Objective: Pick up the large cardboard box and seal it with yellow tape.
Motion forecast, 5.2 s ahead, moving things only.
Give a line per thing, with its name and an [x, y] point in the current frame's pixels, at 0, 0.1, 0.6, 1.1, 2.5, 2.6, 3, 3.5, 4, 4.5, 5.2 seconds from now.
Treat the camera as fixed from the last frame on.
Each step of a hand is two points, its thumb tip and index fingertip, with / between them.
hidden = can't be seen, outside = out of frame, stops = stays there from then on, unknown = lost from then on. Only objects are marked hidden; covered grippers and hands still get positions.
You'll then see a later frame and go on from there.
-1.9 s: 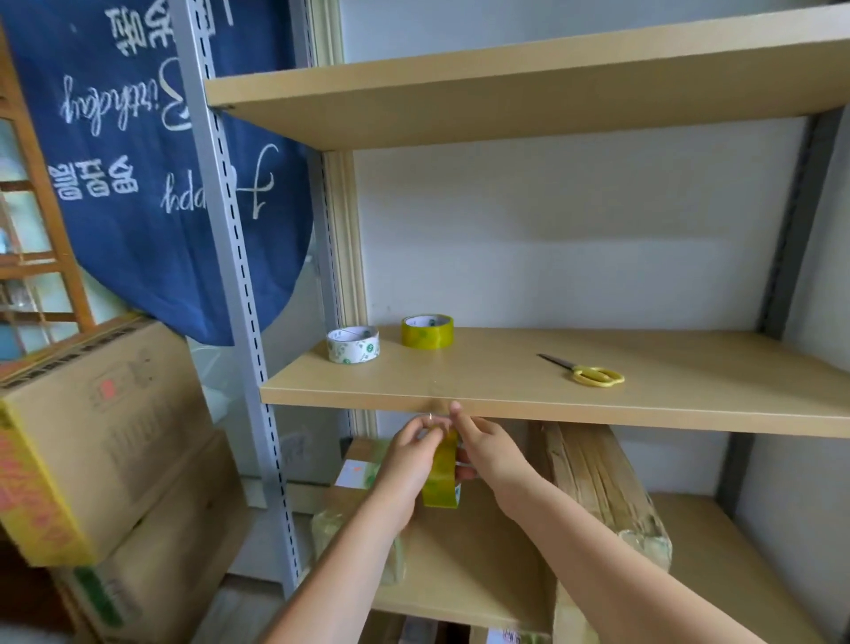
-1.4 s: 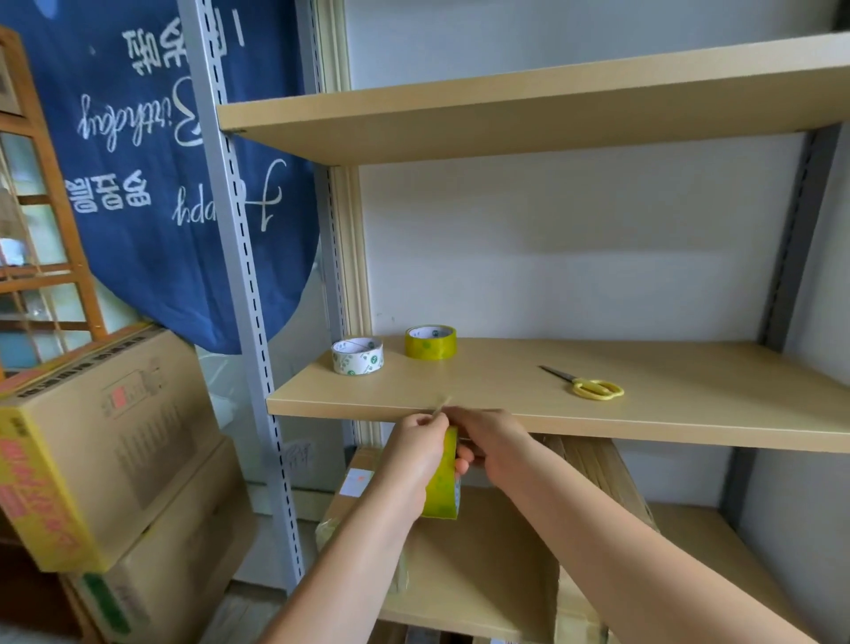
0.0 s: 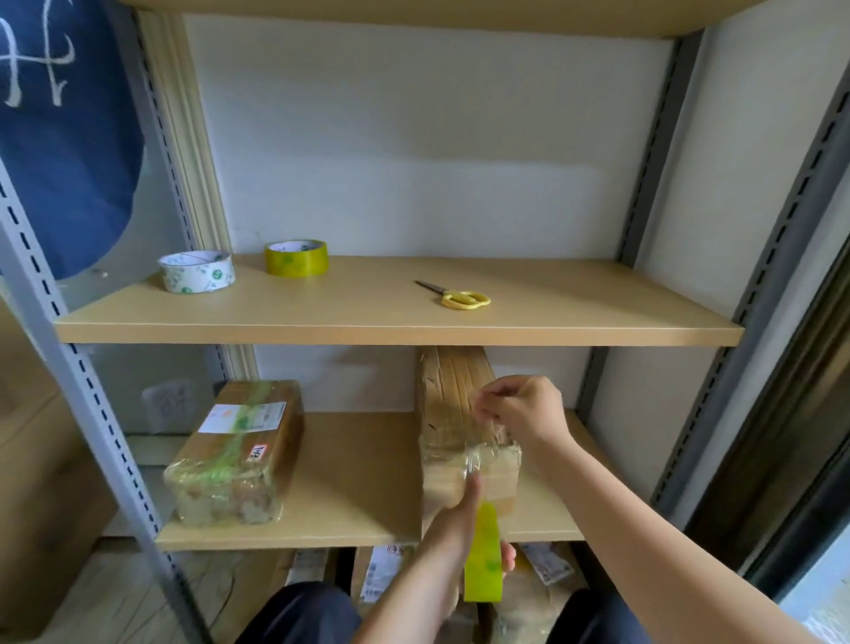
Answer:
yellow tape roll: [482, 554] [483, 556] [490, 556] [488, 559] [461, 598] [459, 589] [455, 594] outside [403, 643] [409, 628] outside
large long cardboard box: [462, 438] [462, 438] [462, 438] [462, 438] [466, 437] [465, 438] [463, 442] [443, 509] [454, 481] [473, 478] [461, 539]
left hand: [475, 471]/[491, 516] [469, 478]/[474, 516] [470, 506]/[468, 510] [474, 512]/[457, 504] [462, 556]/[451, 568] [460, 552]/[454, 565] [460, 564]/[453, 558] [410, 615]/[416, 639] [426, 565]/[421, 585] [435, 552]/[434, 580] [439, 620]/[433, 601]
right hand: [481, 402]/[475, 405] [472, 405]/[470, 407] [466, 409]/[464, 416] [465, 415]/[495, 359] [461, 463]/[460, 422] [460, 462]/[459, 423] [454, 441]/[453, 411] [462, 375]/[500, 395] [484, 348]/[485, 360] [467, 413]/[497, 363] [418, 558]/[457, 422]

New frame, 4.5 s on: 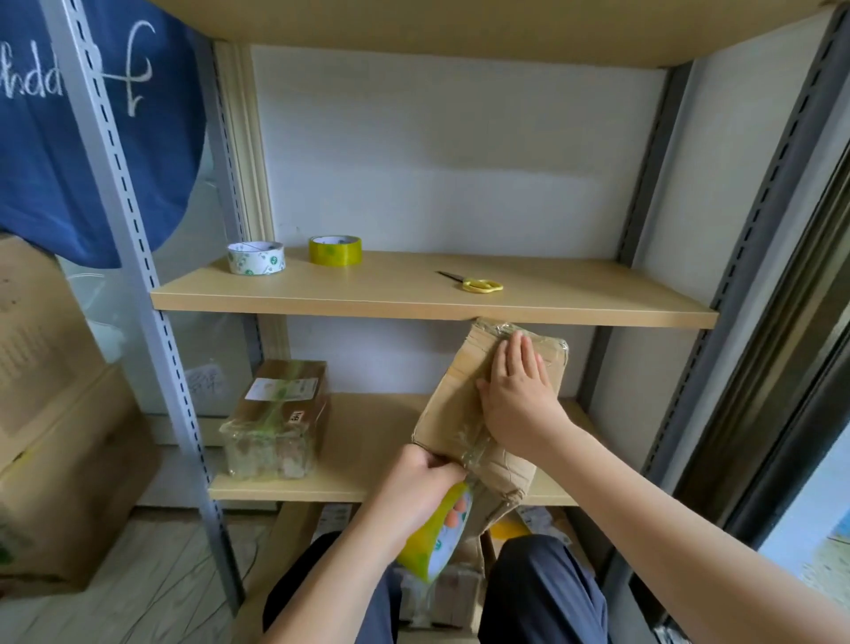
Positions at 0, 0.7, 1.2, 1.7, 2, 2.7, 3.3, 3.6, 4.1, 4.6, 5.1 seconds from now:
yellow tape roll: [436, 531] [446, 551] [438, 581] [444, 599] [450, 557] [455, 552] [450, 517] [461, 506] [495, 480] [517, 469] [503, 501]
large long cardboard box: [489, 414] [485, 434] [478, 445] [483, 478] [489, 456] [509, 468] [478, 502] [475, 511] [489, 502] [497, 496] [493, 492]
left hand: [458, 470]/[458, 486] [461, 517]/[456, 508] [449, 535]/[445, 566] [463, 574]/[461, 585] [463, 535]/[470, 555] [461, 540]/[476, 552] [475, 471]/[481, 493] [480, 456]/[478, 479] [506, 449]/[506, 465] [535, 428]/[539, 456] [512, 472]/[520, 487]
right hand: [483, 373]/[509, 335] [447, 464]/[476, 377] [449, 476]/[474, 377] [470, 444]/[485, 373] [489, 410]/[513, 353] [512, 410]/[522, 355] [508, 379]/[533, 393] [493, 399]/[511, 406] [506, 376]/[520, 353] [495, 376]/[521, 352] [490, 377]/[518, 348]

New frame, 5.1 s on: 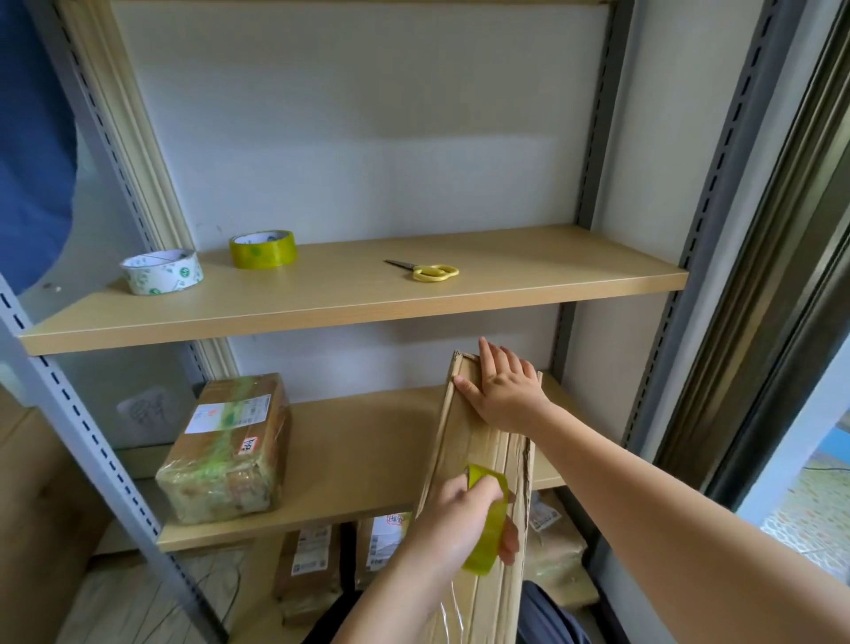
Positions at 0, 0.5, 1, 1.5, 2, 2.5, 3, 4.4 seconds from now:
yellow tape roll: [486, 518] [482, 517] [488, 527] [457, 618] [469, 639] outside outside [472, 604]
large long cardboard box: [475, 498] [475, 501] [475, 499] [467, 482] [480, 488] [469, 478] [476, 478] [471, 442]
left hand: [492, 485]/[503, 498] [489, 489]/[507, 522] [495, 484]/[506, 513] [463, 549]/[477, 595] [485, 565]/[488, 603] [421, 638]/outside [439, 594]/[450, 637] [472, 583]/[487, 601]
right hand: [457, 373]/[484, 335] [457, 373]/[483, 336] [460, 373]/[485, 338] [450, 368]/[483, 331] [444, 428]/[492, 385] [430, 413]/[472, 372] [387, 497]/[453, 428] [434, 462]/[451, 388]

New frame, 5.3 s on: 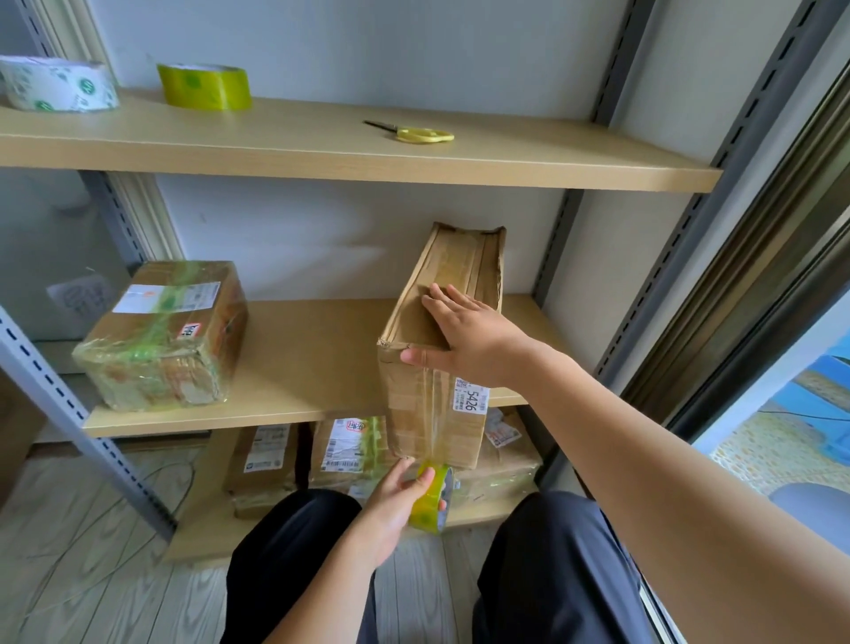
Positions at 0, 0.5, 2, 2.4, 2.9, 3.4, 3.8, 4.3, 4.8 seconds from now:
yellow tape roll: [430, 497] [428, 489] [437, 464] [437, 476] [418, 512] [418, 482] [424, 503] [436, 531] [425, 494]
large long cardboard box: [445, 339] [444, 341] [467, 328] [467, 335] [464, 350] [465, 349] [467, 345] [462, 357] [451, 365]
left hand: [442, 467]/[427, 456] [434, 462]/[435, 462] [433, 374]/[435, 386] [474, 395]/[432, 381] [428, 423]/[422, 448] [433, 417]/[445, 447] [455, 445]/[457, 445] [458, 502]/[464, 512] [467, 420]/[426, 418]
right hand: [402, 351]/[423, 289] [401, 353]/[421, 289] [384, 243]/[408, 193] [382, 247]/[405, 196] [381, 252]/[401, 205] [368, 295]/[410, 202] [410, 389]/[440, 306] [425, 378]/[448, 349] [415, 325]/[419, 245]

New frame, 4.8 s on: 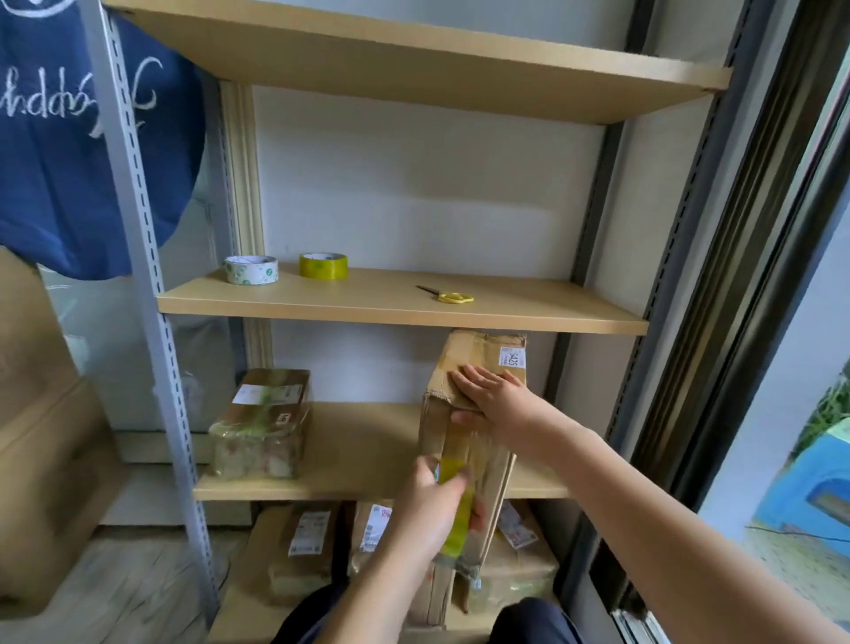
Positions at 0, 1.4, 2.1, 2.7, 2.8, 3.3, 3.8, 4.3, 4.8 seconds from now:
yellow tape roll: [454, 510] [439, 575] [447, 569] [466, 578] [471, 575] [476, 539] [482, 526] [483, 518] [462, 582]
large long cardboard box: [470, 438] [463, 428] [469, 429] [504, 458] [507, 452] [502, 439] [505, 432] [504, 430] [502, 440]
left hand: [478, 460]/[455, 468] [458, 503]/[436, 542] [460, 505]/[440, 532] [472, 509]/[435, 538] [471, 505]/[433, 527] [481, 501]/[433, 510] [499, 479]/[495, 502] [490, 491]/[492, 506] [477, 556]/[472, 566]
right hand: [449, 411]/[451, 365] [447, 390]/[457, 353] [449, 424]/[473, 350] [485, 456]/[538, 393] [486, 459]/[537, 393] [483, 431]/[524, 371] [477, 422]/[524, 379] stops

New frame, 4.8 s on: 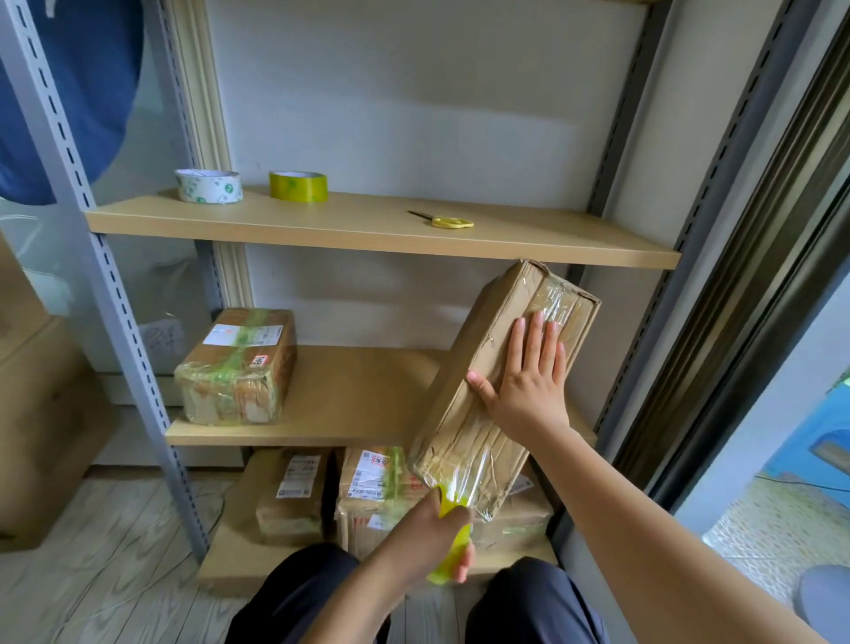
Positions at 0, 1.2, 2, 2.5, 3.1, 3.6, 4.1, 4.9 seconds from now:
yellow tape roll: [450, 538] [424, 522] [458, 472] [455, 445] [455, 437] [443, 505] [445, 489] [448, 473]
large long cardboard box: [502, 385] [501, 396] [476, 381] [470, 370] [469, 348] [469, 348] [468, 360] [469, 357]
left hand: [468, 511]/[462, 520] [439, 496]/[427, 445] [454, 429]/[426, 438] [467, 415]/[468, 436] [464, 404]/[467, 423] [445, 462]/[444, 497] [450, 488]/[457, 503] [464, 456]/[449, 464]
right hand: [470, 367]/[525, 320] [473, 378]/[530, 341] [446, 412]/[472, 339] [445, 389]/[467, 325] [450, 365]/[465, 309] [451, 377]/[465, 312] [455, 375]/[463, 316] [457, 369]/[463, 312]

